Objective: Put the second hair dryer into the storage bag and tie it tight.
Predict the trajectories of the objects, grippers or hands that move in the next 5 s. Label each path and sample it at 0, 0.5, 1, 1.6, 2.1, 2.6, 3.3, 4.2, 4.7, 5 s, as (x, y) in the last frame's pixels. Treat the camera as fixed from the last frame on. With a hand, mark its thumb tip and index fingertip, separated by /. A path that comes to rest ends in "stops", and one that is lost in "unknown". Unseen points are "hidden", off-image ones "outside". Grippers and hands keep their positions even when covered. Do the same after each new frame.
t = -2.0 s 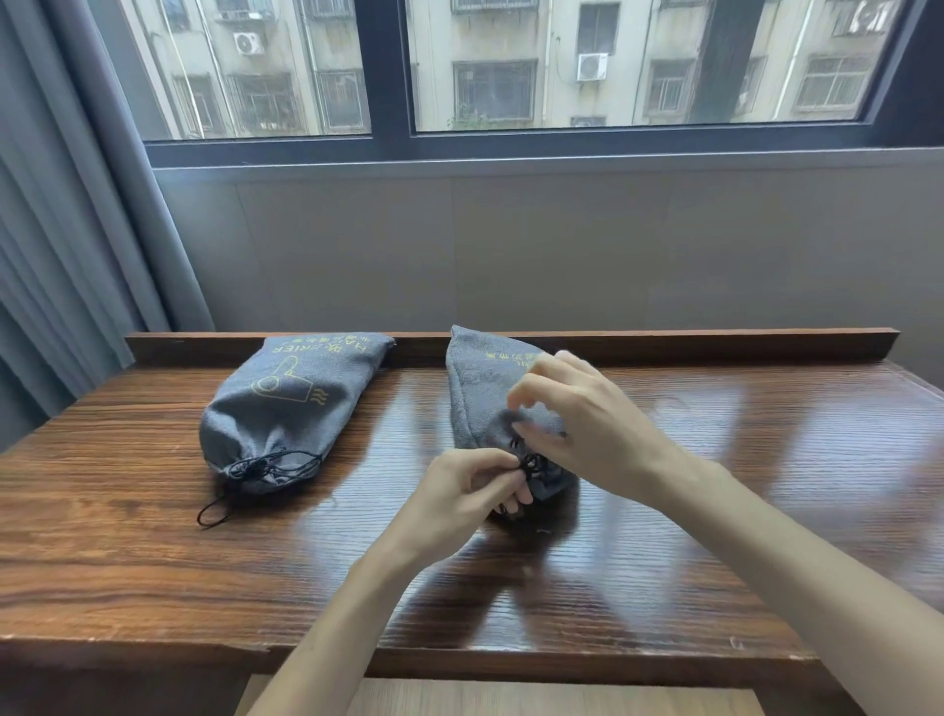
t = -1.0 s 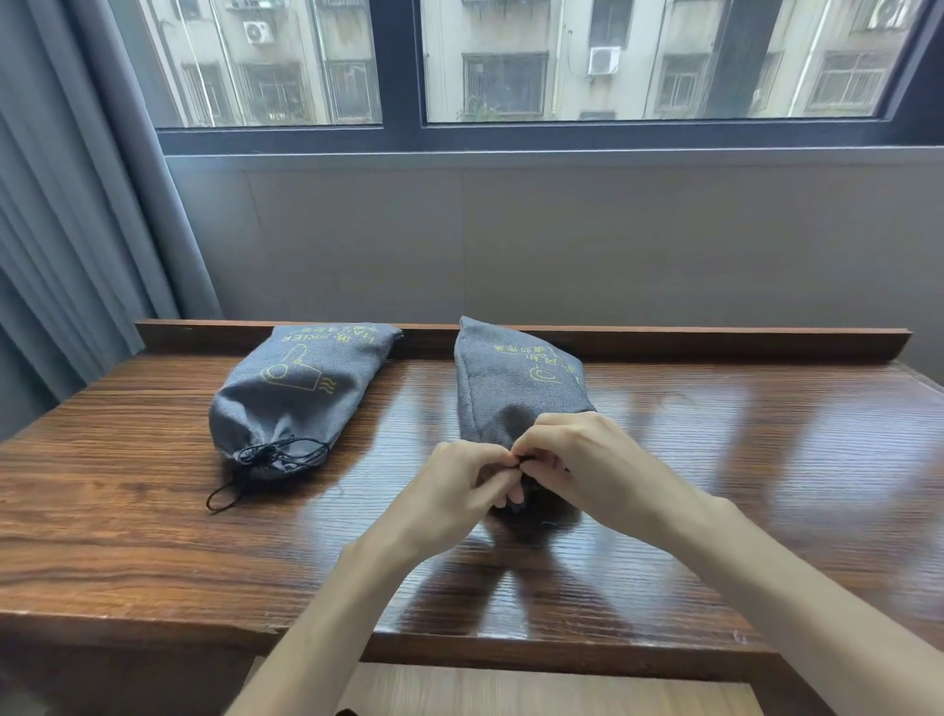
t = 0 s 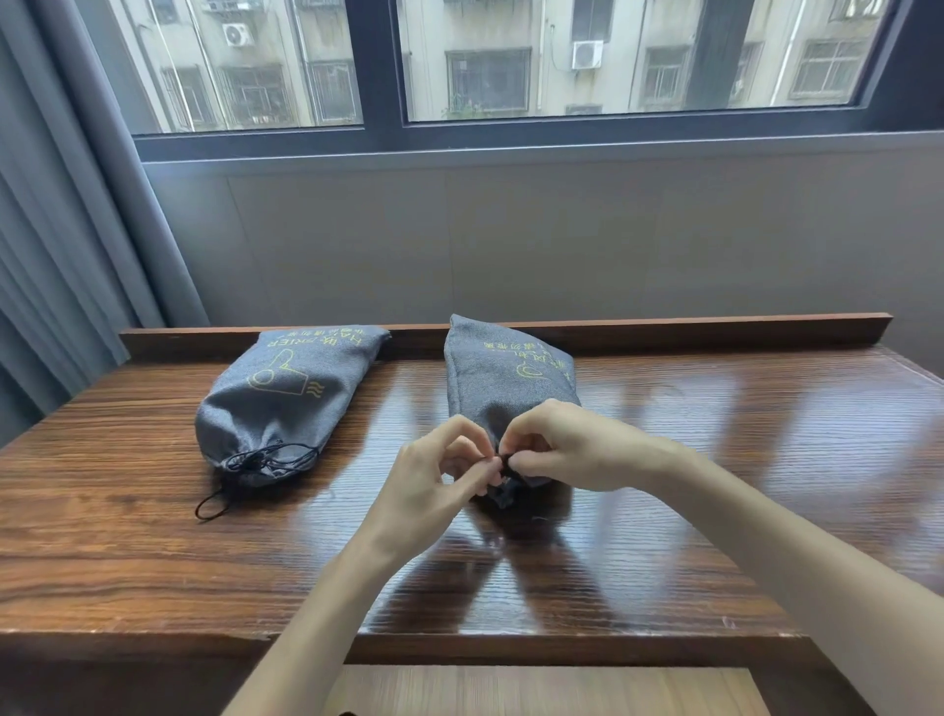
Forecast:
left hand: (498, 463)/(490, 461) (517, 466)/(500, 468) (506, 475)/(506, 480) (518, 488)/(509, 472) (499, 482)/(502, 493) (468, 481)/(459, 506) (430, 430)/(436, 435) (498, 406)/(487, 406) (499, 393)/(503, 397) (507, 376)/(506, 380)
right hand: (512, 460)/(504, 472) (515, 456)/(515, 467) (519, 460)/(516, 471) (517, 468)/(524, 486) (528, 458)/(517, 460) (569, 440)/(568, 443) (603, 400)/(596, 404) (525, 378)/(507, 387) (525, 367)/(517, 362) (527, 366)/(519, 359)

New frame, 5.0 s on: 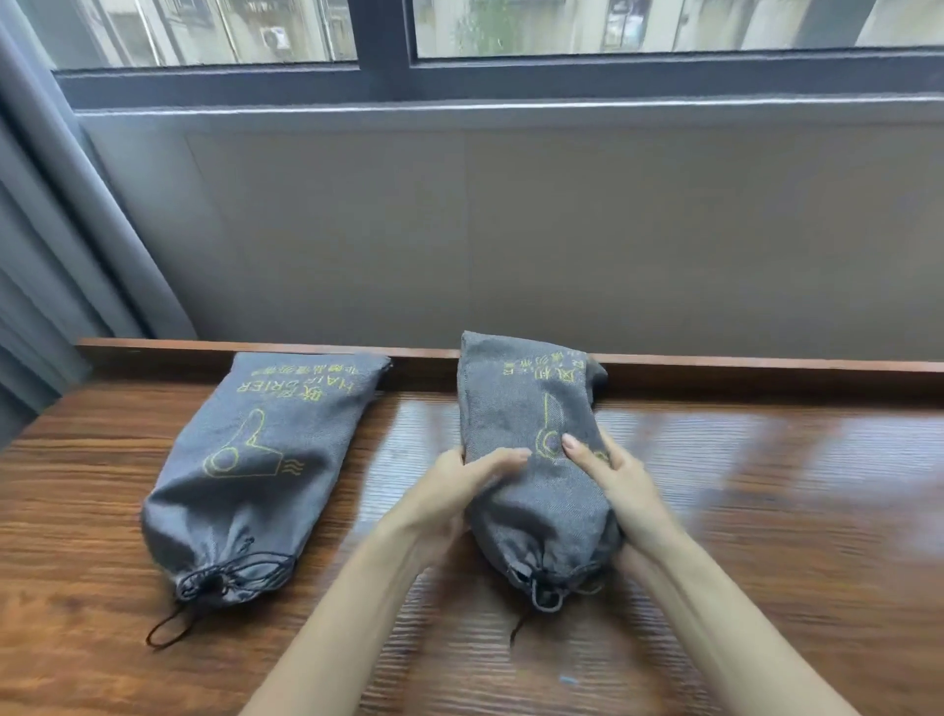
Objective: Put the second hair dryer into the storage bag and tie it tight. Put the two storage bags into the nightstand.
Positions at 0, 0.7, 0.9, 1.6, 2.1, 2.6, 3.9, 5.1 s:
gray drawstring hair dryer bag: (534, 461) (287, 388) outside outside outside outside outside outside
left hand: (535, 466)/(532, 456) (313, 453)/(300, 432) outside/(28, 548) outside outside outside outside outside
right hand: (561, 445)/(551, 426) (346, 403)/(348, 381) outside/(31, 430) outside outside outside outside outside/(1, 668)

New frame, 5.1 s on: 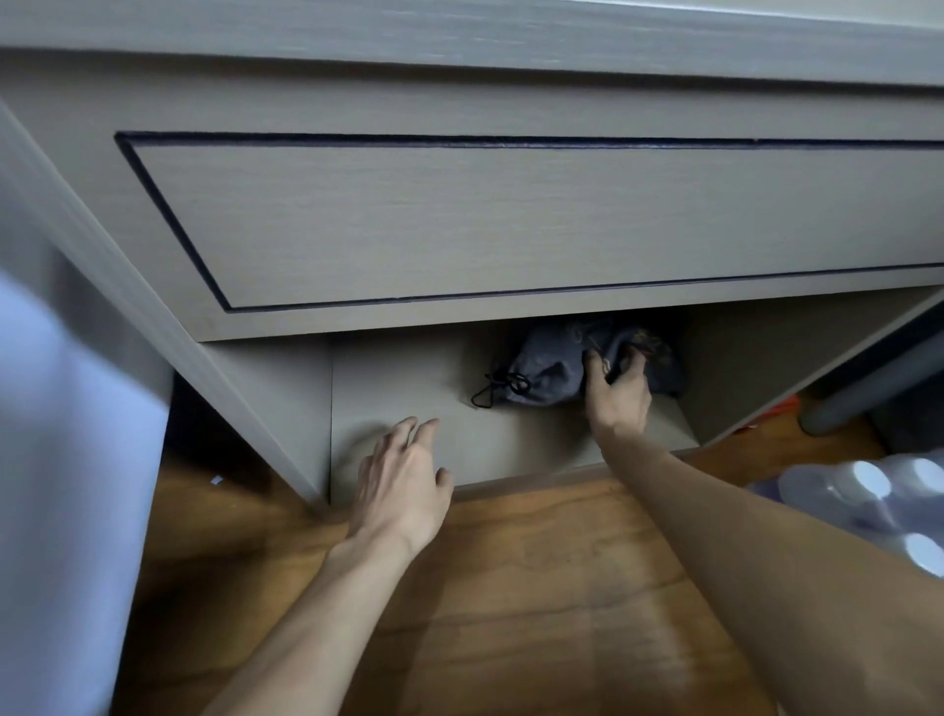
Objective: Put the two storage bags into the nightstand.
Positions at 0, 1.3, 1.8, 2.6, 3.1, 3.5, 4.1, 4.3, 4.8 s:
left hand: (442, 456)/(432, 405) (496, 472)/(491, 393) (475, 580)/(434, 449) unknown
right hand: (594, 353)/(628, 346) (606, 416)/(626, 361) (586, 559)/(627, 502) unknown

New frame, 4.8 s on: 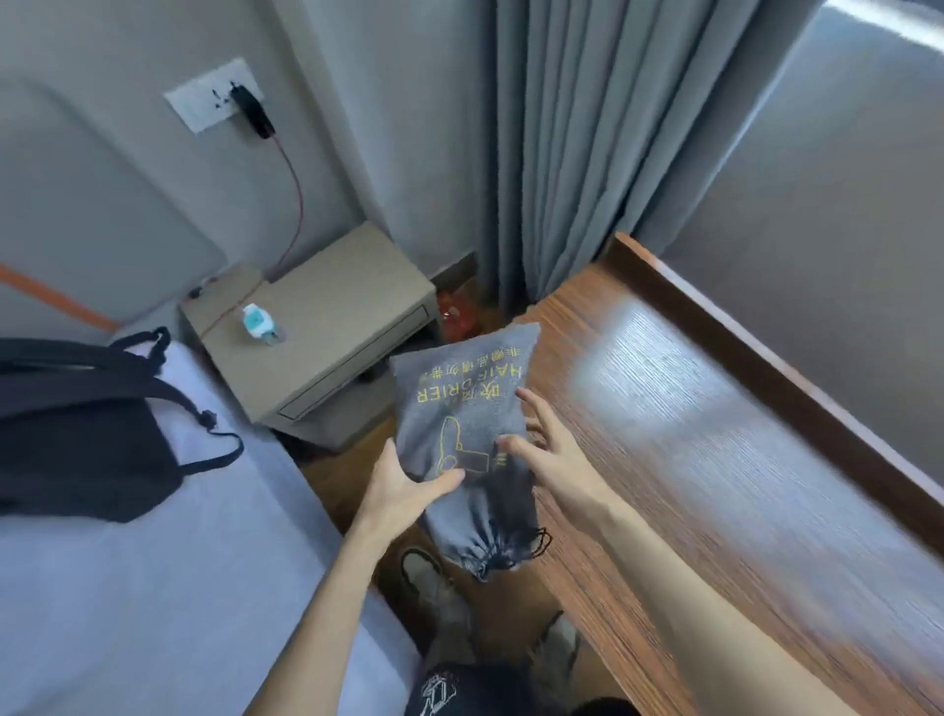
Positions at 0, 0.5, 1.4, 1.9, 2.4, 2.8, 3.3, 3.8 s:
gray drawstring hair dryer bag: (469, 446) (298, 481) (373, 430) (358, 408) (342, 401) (337, 402) stops
left hand: (470, 472)/(414, 438) (296, 491)/(277, 477) (364, 436)/(337, 419) (345, 412)/(326, 400) (323, 396)/(321, 396) (315, 396)/(311, 397) (338, 417)/(332, 413) (336, 408)/(325, 401)
right hand: (497, 439)/(508, 387) (301, 465)/(321, 440) (377, 428)/(384, 418) (362, 411)/(367, 400) (342, 391)/(345, 383) (339, 394)/(345, 387) (345, 394)/(354, 391) (355, 392)/(352, 381)

